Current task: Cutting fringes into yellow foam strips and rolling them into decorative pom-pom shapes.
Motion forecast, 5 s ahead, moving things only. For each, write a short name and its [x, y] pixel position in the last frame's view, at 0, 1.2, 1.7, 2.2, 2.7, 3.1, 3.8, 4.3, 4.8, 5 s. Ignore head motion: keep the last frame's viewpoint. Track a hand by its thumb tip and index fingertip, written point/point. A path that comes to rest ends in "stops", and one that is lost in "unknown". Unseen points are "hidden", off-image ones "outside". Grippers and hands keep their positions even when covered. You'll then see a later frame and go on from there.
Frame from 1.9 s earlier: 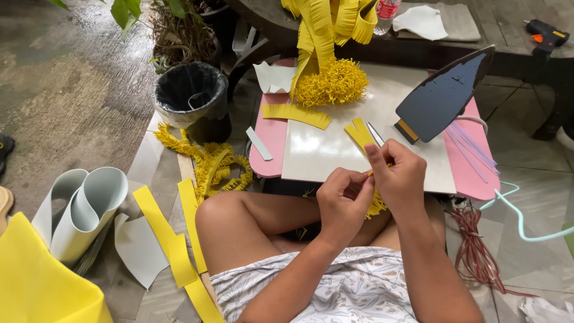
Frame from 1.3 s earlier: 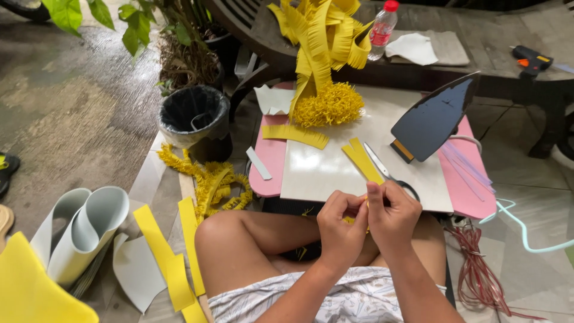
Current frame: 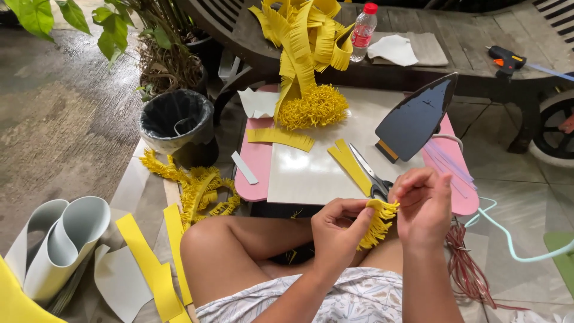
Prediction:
curly fringed yellow foam strip: [379, 218] [357, 224] [364, 215] [361, 203] [336, 198] [322, 232] [347, 196] [349, 209] [347, 205] [341, 207]
left hand: [371, 212]/[370, 204] [375, 206]/[365, 210] [362, 203]/[355, 204] [354, 199]/[351, 209] [339, 196]/[338, 207] [303, 188]/[310, 194] [338, 193]/[332, 199] [351, 205]/[345, 219] [347, 203]/[341, 218] [333, 200]/[331, 213]
right hand: [452, 175]/[412, 188] [368, 198]/[379, 216] [383, 199]/[372, 177] [353, 189]/[354, 209] [338, 178]/[345, 204] [385, 164]/[366, 181] [331, 185]/[347, 191] [347, 177]/[353, 199] [359, 170]/[350, 200] [403, 165]/[374, 177]

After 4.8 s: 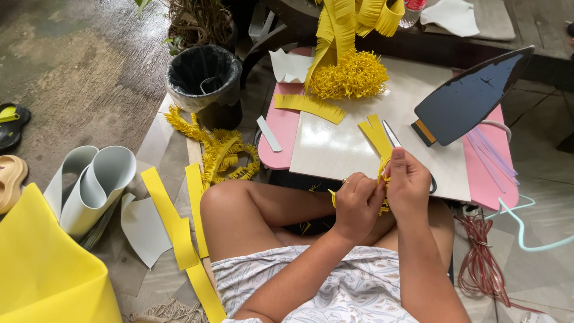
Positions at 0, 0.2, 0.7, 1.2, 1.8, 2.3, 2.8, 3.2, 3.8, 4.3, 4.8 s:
curly fringed yellow foam strip: [383, 182] [377, 184] [372, 189] [376, 191] [375, 214] [376, 197] [328, 194] [348, 188] [390, 178] [375, 162] [362, 163]
left hand: [384, 181]/[375, 195] [370, 176]/[365, 189] [365, 173]/[361, 178] [366, 176]/[362, 187] [377, 177]/[370, 188] [372, 175]/[366, 184] [321, 148]/[327, 143] [315, 149]/[321, 151] [383, 188]/[381, 180] [376, 176]/[371, 174] [377, 176]/[373, 176]
right hand: [402, 147]/[386, 178] [455, 146]/[418, 156] [364, 171]/[374, 169] [370, 174]/[375, 156] [383, 158]/[377, 187] [390, 170]/[376, 195] [365, 187]/[351, 199] [355, 192]/[342, 201] [390, 175]/[379, 194] [382, 178]/[389, 165] [379, 175]/[376, 177]

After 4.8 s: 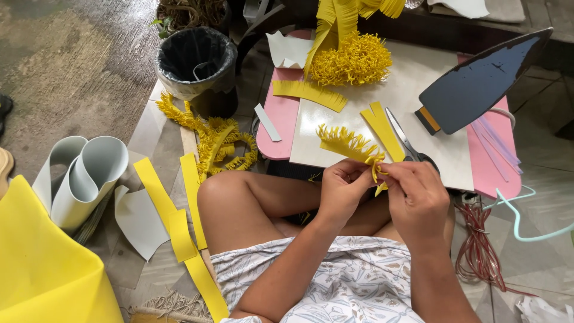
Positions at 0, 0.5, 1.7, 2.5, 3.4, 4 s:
curly fringed yellow foam strip: [363, 154] [372, 173] [373, 153] [344, 160] [328, 176] [365, 156]
left hand: [378, 168]/[374, 168] [395, 186]/[386, 182] [372, 161]/[370, 162] [363, 171]/[367, 170] [361, 161]/[363, 174] [382, 172]/[380, 170]
right hand: [381, 167]/[379, 169] [399, 179]/[397, 171] [391, 178]/[400, 163] [380, 183]/[385, 176] [392, 181]/[387, 170] [389, 174]/[402, 167]

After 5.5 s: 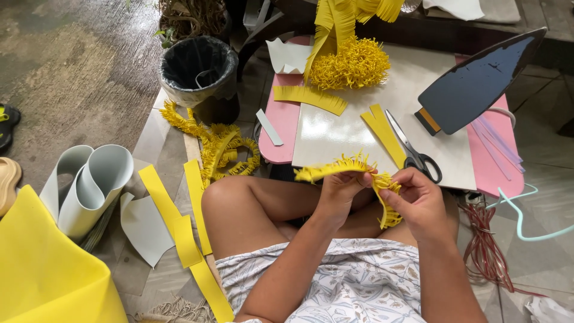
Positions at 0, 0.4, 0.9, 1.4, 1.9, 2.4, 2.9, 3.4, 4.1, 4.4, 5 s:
curly fringed yellow foam strip: [363, 170] [370, 162] [361, 176] [374, 165] [366, 173] [360, 184] [364, 175] [360, 177] [357, 182] [364, 186] [376, 170]
left hand: [370, 174]/[371, 171] [357, 158]/[362, 162] [348, 163]/[350, 158] [347, 159]/[346, 151] [347, 159]/[348, 148] [349, 165]/[349, 159] [342, 154]/[346, 147] [335, 154]/[335, 145] [331, 160]/[333, 159] [341, 156]/[346, 154] [371, 168]/[376, 163]
right hand: [380, 196]/[390, 186] [382, 188]/[395, 183] [374, 199]/[384, 193] [390, 194]/[400, 189] [374, 208]/[381, 200] [368, 216]/[373, 209] [375, 208]/[379, 201] [376, 211]/[379, 204] [371, 215]/[376, 207] [383, 195]/[394, 177] [368, 187]/[377, 175]

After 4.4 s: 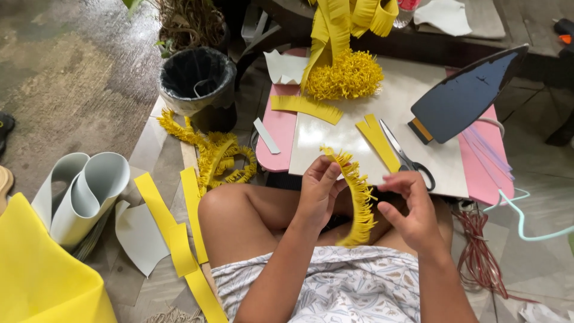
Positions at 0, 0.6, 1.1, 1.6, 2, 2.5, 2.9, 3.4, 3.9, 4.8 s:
curly fringed yellow foam strip: [359, 193] [370, 178] [357, 202] [370, 174] [373, 190] [372, 214] [376, 217] [388, 218] [376, 216] [377, 206]
left hand: [336, 164]/[340, 161] [365, 176]/[370, 171] [362, 183]/[377, 182] [354, 186]/[359, 184] [380, 196]/[369, 175] [396, 184]/[388, 177] [379, 172]/[380, 177] [397, 191]/[387, 188] [374, 180]/[377, 177] [373, 176]/[371, 169]
right hand: [377, 202]/[388, 185] [362, 194]/[371, 183] [380, 166]/[374, 163] [408, 161]/[409, 157] [392, 182]/[391, 177] [382, 191]/[386, 192] [383, 198]/[382, 191] [396, 192]/[395, 187] [383, 194]/[388, 191] [411, 192]/[422, 164]

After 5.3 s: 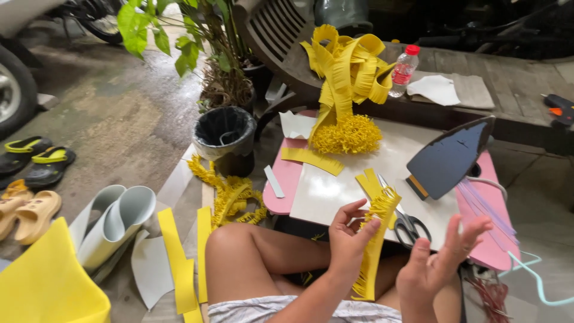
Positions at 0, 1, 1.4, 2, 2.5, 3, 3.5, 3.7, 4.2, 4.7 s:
curly fringed yellow foam strip: [375, 238] [372, 238] [334, 229] [326, 225] [327, 209] [319, 208] [206, 184] [203, 185] [224, 194] [224, 194]
flat fringed yellow foam strip: [312, 159] [312, 159] [312, 159] [312, 159] [312, 159] [312, 159] [306, 154] [309, 154] [310, 151] [323, 202]
left hand: [380, 224]/[366, 200] [371, 221]/[361, 208] [332, 209]/[327, 201] [321, 215]/[311, 191] [321, 216]/[320, 223] [310, 208]/[318, 216] [209, 193]/[209, 194] [201, 194]/[199, 189] [222, 209]/[222, 204] [325, 216]/[335, 214]
right hand: [425, 239]/[454, 219] [455, 288]/[504, 266] [395, 276]/[453, 262] [331, 229]/[331, 225] [330, 223]/[332, 226] [317, 216]/[320, 222] [313, 168]/[317, 163] [318, 166]/[319, 164] [323, 158]/[324, 159] [332, 216]/[328, 212]

